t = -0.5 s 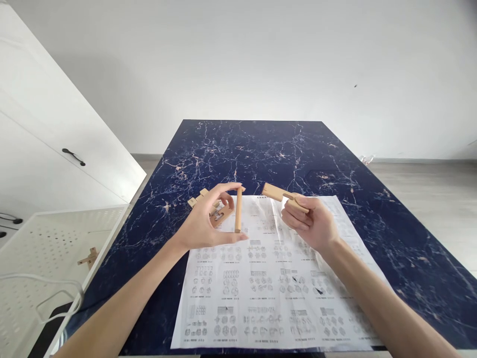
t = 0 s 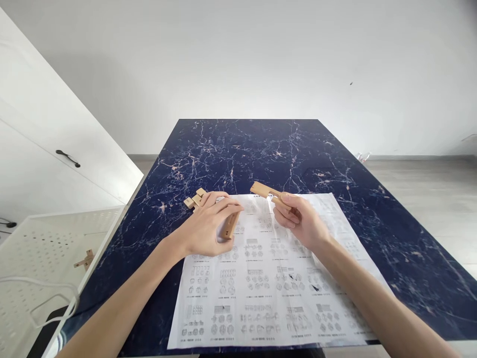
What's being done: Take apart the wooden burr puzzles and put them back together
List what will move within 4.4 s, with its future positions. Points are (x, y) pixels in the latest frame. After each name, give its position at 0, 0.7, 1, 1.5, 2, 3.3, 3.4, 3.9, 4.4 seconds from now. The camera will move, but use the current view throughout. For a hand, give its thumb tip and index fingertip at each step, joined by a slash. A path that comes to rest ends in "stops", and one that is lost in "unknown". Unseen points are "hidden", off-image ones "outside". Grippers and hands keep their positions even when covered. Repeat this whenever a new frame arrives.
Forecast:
flat wooden slat with closed slot: (230, 224) (226, 221) (225, 216) (229, 218) (233, 219) (220, 220) stops
flat wooden slat with side notch: (271, 195) (261, 200) (260, 201) (248, 213) (238, 224) (227, 228) stops
left hand: (231, 238)/(247, 210) (223, 229)/(243, 212) (229, 214)/(233, 201) (247, 232)/(246, 222) (247, 238)/(250, 211) (245, 228)/(244, 217) (239, 222)/(239, 207) (214, 207)/(199, 188) (217, 198)/(200, 187)
right hand: (279, 196)/(295, 216) (271, 203)/(284, 219) (263, 204)/(275, 221) (250, 228)/(266, 238) (248, 231)/(244, 221) (254, 220)/(251, 224) stops

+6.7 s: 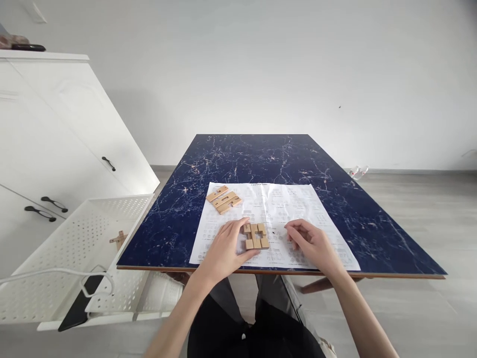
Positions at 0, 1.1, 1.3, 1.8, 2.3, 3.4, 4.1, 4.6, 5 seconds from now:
notched wooden block marked 1: (256, 237) (256, 237) (256, 237) (256, 237) (253, 237) (249, 228) (241, 217) (257, 197) (246, 209)
notched wooden block marked 2: (248, 237) (245, 234) (245, 233) (245, 234) (244, 231) (229, 213) (221, 213) (221, 208) (221, 207)
left hand: (259, 252)/(252, 220) (252, 251)/(249, 222) (252, 251)/(249, 223) (251, 253)/(249, 224) (250, 252)/(249, 223) (238, 226)/(230, 212) (214, 213)/(225, 225) (222, 214)/(225, 238) (222, 214)/(229, 230)
right hand: (287, 226)/(286, 234) (288, 222)/(287, 229) (287, 223)/(286, 229) (267, 231)/(266, 236) (262, 245)/(254, 242) (253, 243)/(250, 240) (245, 235)/(244, 232) (273, 210)/(270, 219) (250, 225)/(251, 230)

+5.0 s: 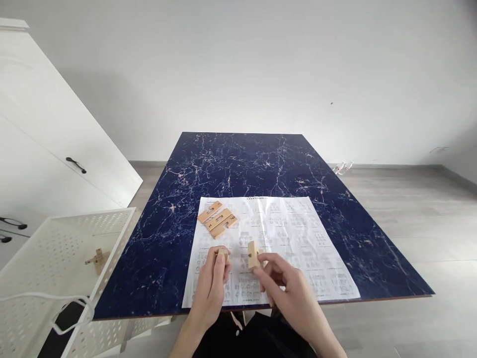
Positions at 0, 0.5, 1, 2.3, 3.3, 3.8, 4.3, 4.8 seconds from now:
notched wooden block marked 1: (253, 257) (245, 270) (245, 270) (272, 260) (285, 251) (276, 257) (288, 259) (285, 256)
notched wooden block marked 2: (222, 253) (221, 249) (220, 251) (244, 247) stops
notched wooden block marked 3: (263, 263) (263, 265) (263, 264) (279, 263) (282, 258) (286, 269) (296, 263) (281, 268)
left hand: (222, 252)/(229, 265) (223, 253)/(228, 251) (224, 253)/(226, 246) (270, 270)/(260, 239) (273, 248)/(275, 246) (272, 255)/(276, 263) (291, 267)/(289, 256) (289, 273)/(277, 245)
right hand: (255, 267)/(254, 266) (256, 277)/(262, 270) (270, 268)/(267, 275) (289, 268)/(275, 263) (293, 259)/(279, 261) (296, 265)/(288, 257) (300, 256)/(295, 247) (286, 264)/(289, 267)

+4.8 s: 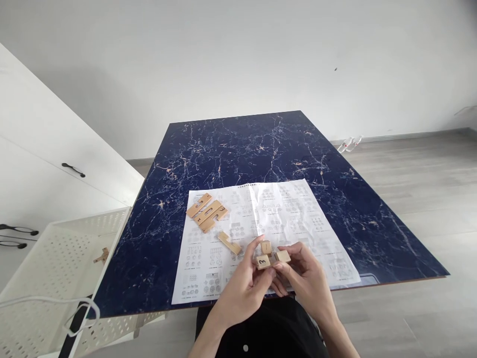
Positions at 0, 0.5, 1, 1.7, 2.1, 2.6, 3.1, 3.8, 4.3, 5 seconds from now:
notched wooden block marked 1: (267, 253) (268, 259) (267, 266) (271, 275) (271, 277) (276, 274) (278, 277) (268, 273) (269, 275) (230, 262)
notched wooden block marked 3: (273, 260) (268, 254) (268, 256) (269, 264) (269, 265) (269, 266) (270, 267) (261, 264) (262, 266) (227, 256)
left hand: (276, 267)/(267, 236) (271, 260)/(272, 244) (264, 253)/(272, 249) (268, 257)/(275, 258) (267, 260)/(274, 260) (294, 302)/(279, 260) (294, 304)/(278, 261) (281, 292)/(268, 267) (285, 298)/(269, 270) (243, 270)/(231, 251)
right hand: (274, 257)/(280, 258) (277, 256)/(277, 257) (274, 258)/(273, 260) (277, 258)/(283, 279) (276, 257)/(286, 281) (278, 247)/(283, 278) (277, 249)/(285, 281) (269, 247)/(283, 281) (271, 251)/(285, 284) (256, 251)/(258, 265)

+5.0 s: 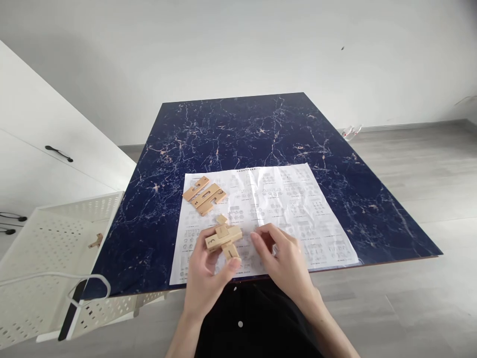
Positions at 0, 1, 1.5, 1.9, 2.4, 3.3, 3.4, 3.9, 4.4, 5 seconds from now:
notched wooden block marked 1: (227, 245) (217, 241) (244, 253) (252, 264) (262, 300) outside (292, 357) (299, 344) (274, 280) (259, 249)
notched wooden block marked 2: (223, 222) (258, 233) (257, 248) (263, 260) (278, 300) outside outside (305, 338) (276, 271) (262, 241)
notched wooden block marked 3: (224, 238) (211, 234) (235, 245) (242, 252) (253, 283) (274, 332) (276, 330) (287, 318) (263, 264) (251, 238)
left hand: (242, 252)/(228, 233) (229, 247)/(210, 227) (258, 269)/(237, 234) (266, 282)/(247, 243) (280, 331)/(265, 279) outside/(290, 338) outside/(294, 336) outside/(303, 313) (289, 304)/(276, 257) (272, 269)/(258, 229)
right hand: (254, 233)/(256, 247) (271, 230)/(263, 235) (265, 255)/(254, 248) (267, 271)/(261, 251) (277, 314)/(272, 285) outside outside (299, 345)/(301, 351) (283, 292)/(277, 252) (270, 243)/(255, 228)

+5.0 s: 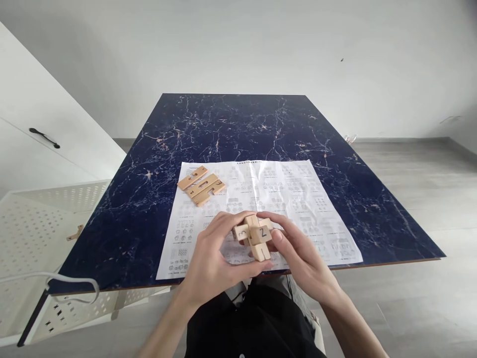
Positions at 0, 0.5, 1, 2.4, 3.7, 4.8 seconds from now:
flat wooden slat with closed slot: (202, 185) (202, 185) (202, 185) (202, 185) (226, 203) (230, 208)
flat wooden slat with side notch: (208, 192) (208, 192) (208, 192) (207, 194) (230, 213) (234, 219)
flat wooden slat with side notch: (192, 178) (192, 178) (192, 178) (195, 175) (223, 193) (230, 196)
notched wooden block marked 1: (258, 242) (249, 254) (257, 247) (311, 181) stops
notched wooden block marked 2: (262, 233) (255, 250) (263, 244) (312, 180) stops
notched wooden block marked 3: (250, 231) (243, 243) (251, 243) (313, 182) stops
left hand: (273, 263)/(259, 218) (263, 284)/(251, 226) (264, 275)/(258, 215) (211, 205)/(203, 177) (233, 221)/(231, 187) (237, 231)/(240, 197)
right hand: (272, 233)/(255, 217) (258, 238)/(258, 253) (268, 225)/(278, 266) (288, 215)/(298, 238) stops

